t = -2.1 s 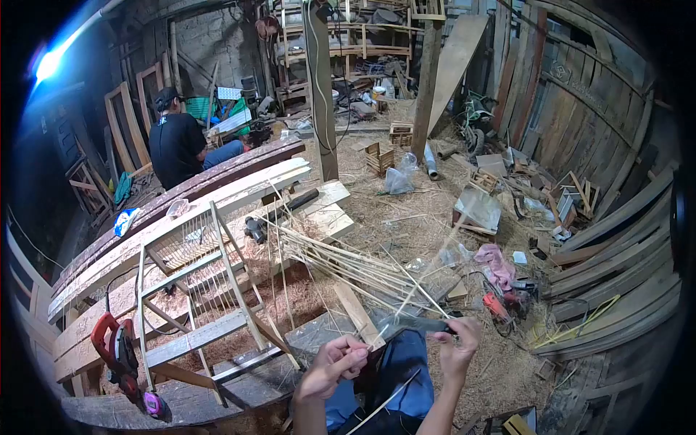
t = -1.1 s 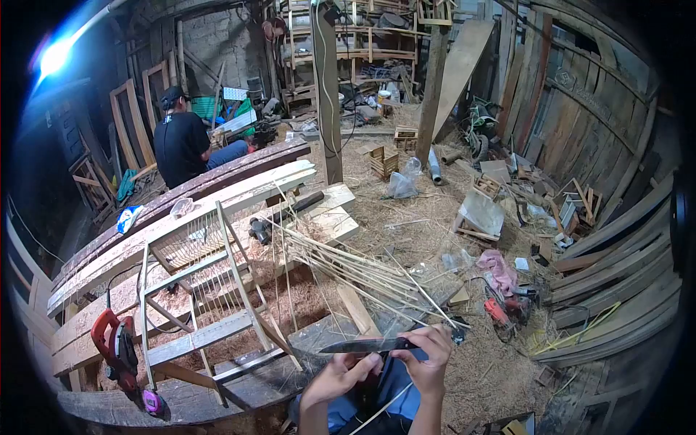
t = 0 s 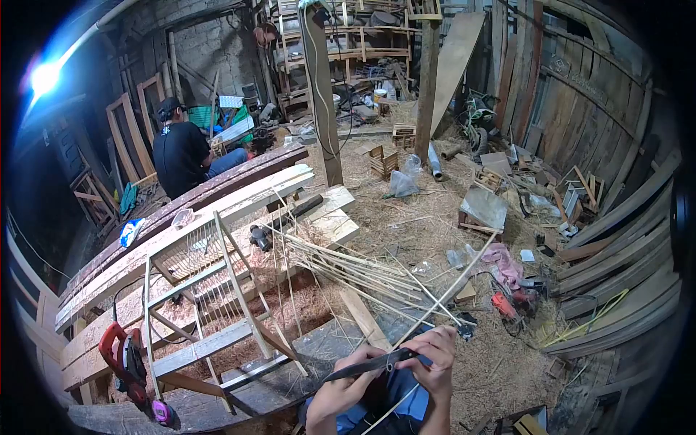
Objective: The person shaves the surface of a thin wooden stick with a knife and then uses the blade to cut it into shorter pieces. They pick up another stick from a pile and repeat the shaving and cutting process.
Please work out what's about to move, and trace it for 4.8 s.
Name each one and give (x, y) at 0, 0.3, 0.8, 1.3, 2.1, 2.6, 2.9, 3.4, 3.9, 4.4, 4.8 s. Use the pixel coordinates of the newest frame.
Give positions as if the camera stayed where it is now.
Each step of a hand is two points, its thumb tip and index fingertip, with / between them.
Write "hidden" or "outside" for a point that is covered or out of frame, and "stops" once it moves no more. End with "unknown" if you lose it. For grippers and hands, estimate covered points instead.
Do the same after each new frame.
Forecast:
knife with black handle: (376, 363) (467, 316) (370, 352) (373, 361) (366, 349) (424, 323) (442, 323) (379, 343) (374, 345) (377, 351) (387, 354)
thin wooden stick: (440, 301) (401, 312) (410, 285) (423, 294) (396, 281) (415, 303) (403, 296) (408, 299) (421, 307) (434, 312) (444, 314)
left hand: (378, 365)/(384, 357) (357, 359)/(361, 354) (373, 350)/(376, 345) (371, 358)/(377, 353) (368, 345)/(372, 347) (378, 354)/(382, 362) (375, 346)/(382, 346) (377, 345)/(381, 341) (381, 348)/(384, 339) (386, 351)/(389, 344) (394, 352)/(397, 341)
right hand: (391, 363)/(405, 347) (471, 323)/(474, 322) (378, 356)/(390, 344) (386, 360)/(397, 345) (375, 352)/(388, 340) (430, 328)/(442, 321) (450, 330)/(456, 324) (386, 348)/(400, 338) (385, 347)/(399, 336) (392, 353)/(405, 340) (401, 356)/(416, 342)

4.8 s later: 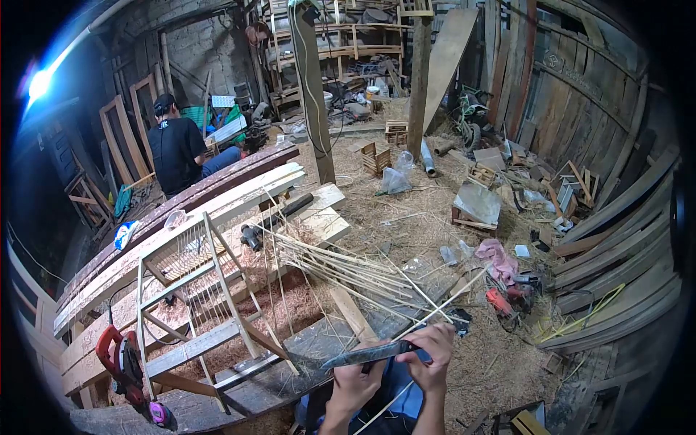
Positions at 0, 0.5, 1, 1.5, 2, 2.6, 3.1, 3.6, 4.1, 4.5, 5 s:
knife with black handle: (375, 353) (479, 316) (358, 339) (461, 310) (351, 346) (358, 358) (452, 311) (369, 311) (399, 320) (380, 324) (396, 335)
thin wooden stick: (433, 312) (386, 299) (389, 312) (383, 307) (387, 305) (409, 305) (378, 310) (353, 328) (352, 332) (367, 338) (379, 340)
left hand: (383, 352)/(385, 340) (344, 343)/(344, 336) (359, 346)/(356, 346) (346, 348)/(347, 339) (358, 344)/(361, 337) (366, 356)/(370, 345) (356, 337)/(361, 332) (344, 327)/(341, 322) (338, 327)/(339, 321) (364, 331)/(363, 323) (364, 330)/(370, 325)
right hand: (389, 355)/(405, 340) (478, 325)/(491, 320) (368, 346)/(385, 332) (467, 317)/(478, 318) (361, 350)/(376, 337) (372, 360)/(384, 345) (460, 319)/(461, 318) (360, 349)/(378, 321) (391, 346)/(421, 311) (380, 346)/(405, 309) (399, 351)/(417, 312)

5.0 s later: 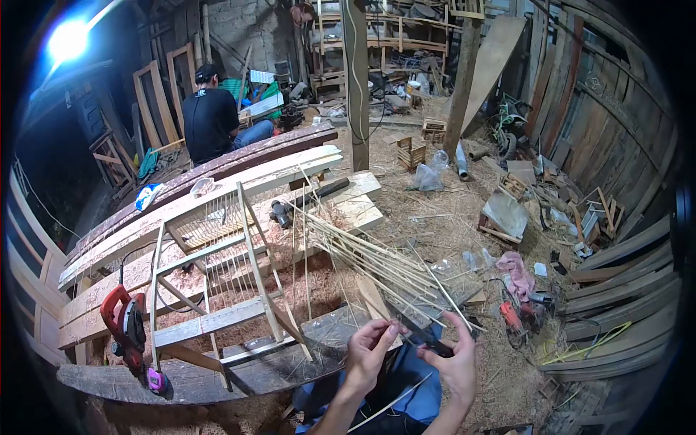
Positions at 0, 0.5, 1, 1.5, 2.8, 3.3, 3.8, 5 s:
knife with black handle: (420, 334) (439, 338) (457, 305) (378, 327) (175, 374) (179, 370) (170, 393) (408, 287)
thin wooden stick: (403, 337) (400, 346) (438, 324) (349, 388) (187, 358) (191, 372) (190, 391) (208, 391)
left hand: (391, 324)/(397, 320) (358, 317)/(367, 317) (402, 337)/(392, 317) (330, 392)/(332, 381) (178, 386)/(173, 382) (178, 394)/(169, 387) (177, 409)/(174, 403) (384, 295)/(381, 287)
right hand: (421, 351)/(443, 313) (428, 362)/(451, 320) (429, 338)/(454, 317) (323, 358)/(345, 364) (190, 393)/(184, 375) (193, 387)/(187, 370) (190, 409)/(184, 392) (409, 307)/(421, 298)

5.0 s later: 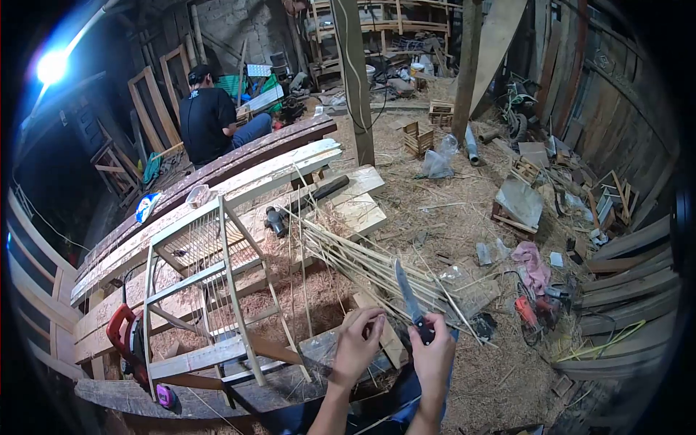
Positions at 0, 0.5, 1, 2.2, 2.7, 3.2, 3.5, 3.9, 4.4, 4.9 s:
knife with black handle: (412, 304) (411, 317) (394, 326) (420, 290) (404, 314) (393, 328) (396, 319) (417, 319) (364, 340) (361, 350)
thin wooden stick: hidden (383, 317) (369, 333) (360, 331) (372, 315) (349, 308) (355, 290) (377, 297) (384, 297) (404, 301)
left hand: (383, 317)/(381, 308) (378, 321)/(375, 311) (369, 327)/(364, 320) (371, 329)/(367, 320) (387, 329)/(392, 325) (364, 334)/(376, 327) (378, 343)/(388, 334) (363, 338)/(378, 331) (361, 344)/(367, 340) (371, 350)/(375, 338)
right hand: (413, 327)/(427, 317) (413, 342)/(423, 330) (397, 348)/(406, 336) (419, 312)/(432, 309) (402, 344)/(419, 335) (381, 362)/(401, 345) (382, 356)/(399, 341) (403, 347)/(423, 335) (382, 350)/(393, 338) (373, 357)/(389, 346)

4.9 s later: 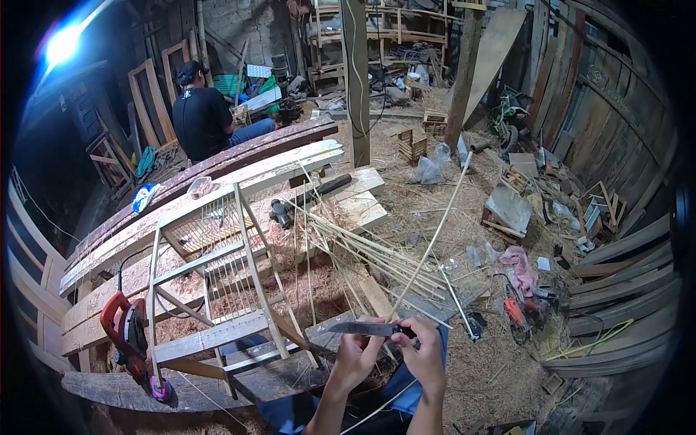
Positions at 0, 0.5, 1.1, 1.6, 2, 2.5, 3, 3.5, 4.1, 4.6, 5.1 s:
knife with black handle: (373, 328) (379, 340) (486, 305) (368, 340) (379, 343) (403, 329) (377, 341) (470, 314) (377, 337) (399, 334) (403, 329)
thin wooden stick: (412, 281) (424, 285) (388, 270) (397, 284) (428, 290) (403, 282) (424, 287) (413, 271) (417, 286) (421, 294) (394, 286)
left hand: (383, 327)/(385, 318) (390, 337)/(392, 329) (354, 344)/(360, 342) (377, 326)/(380, 325) (387, 341)/(388, 331) (378, 335)/(380, 326) (385, 341)/(391, 334) (371, 337)/(374, 333) (388, 337)/(392, 328) (387, 342)/(390, 343) (372, 334)/(378, 346)
right hand: (386, 333)/(398, 325) (396, 340)/(406, 330) (490, 314)/(489, 314) (381, 346)/(396, 331) (390, 344)/(401, 328) (411, 331)/(425, 321) (388, 344)/(403, 326) (474, 319)/(481, 317) (387, 342)/(405, 328) (405, 338)/(423, 325) (409, 336)/(427, 324)

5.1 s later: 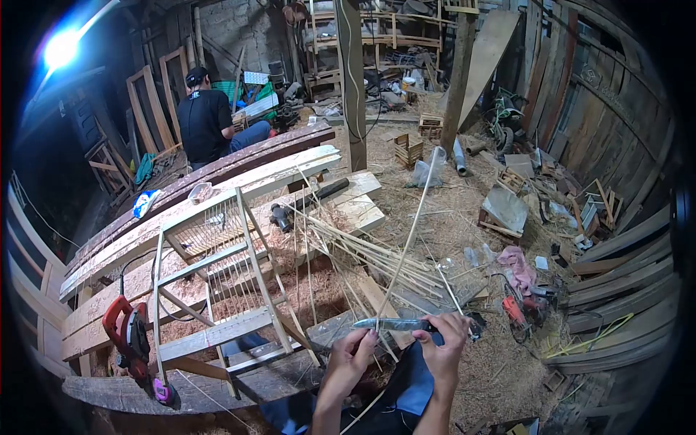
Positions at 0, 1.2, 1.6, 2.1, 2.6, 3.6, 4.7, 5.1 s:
knife with black handle: (402, 324) (379, 328) (450, 303) (427, 317) (408, 320) (380, 316) (416, 302) (402, 310)
thin wooden stick: (393, 283) (414, 298) (400, 285) (378, 286) (389, 284) (403, 308) (412, 315) (402, 315)
left hand: (372, 330)/(379, 342) (389, 335)/(389, 339) (380, 327)/(385, 317) (369, 322)/(379, 328) (374, 325)/(382, 321) (393, 331)/(395, 330) (394, 341)/(393, 337) (395, 345)/(392, 315)
right hand: (407, 331)/(425, 320) (395, 330)/(405, 319) (457, 312)/(466, 305) (433, 322)/(445, 311) (413, 326)/(426, 314) (399, 325)/(408, 310) (427, 313)/(438, 301) (412, 319)/(422, 305)

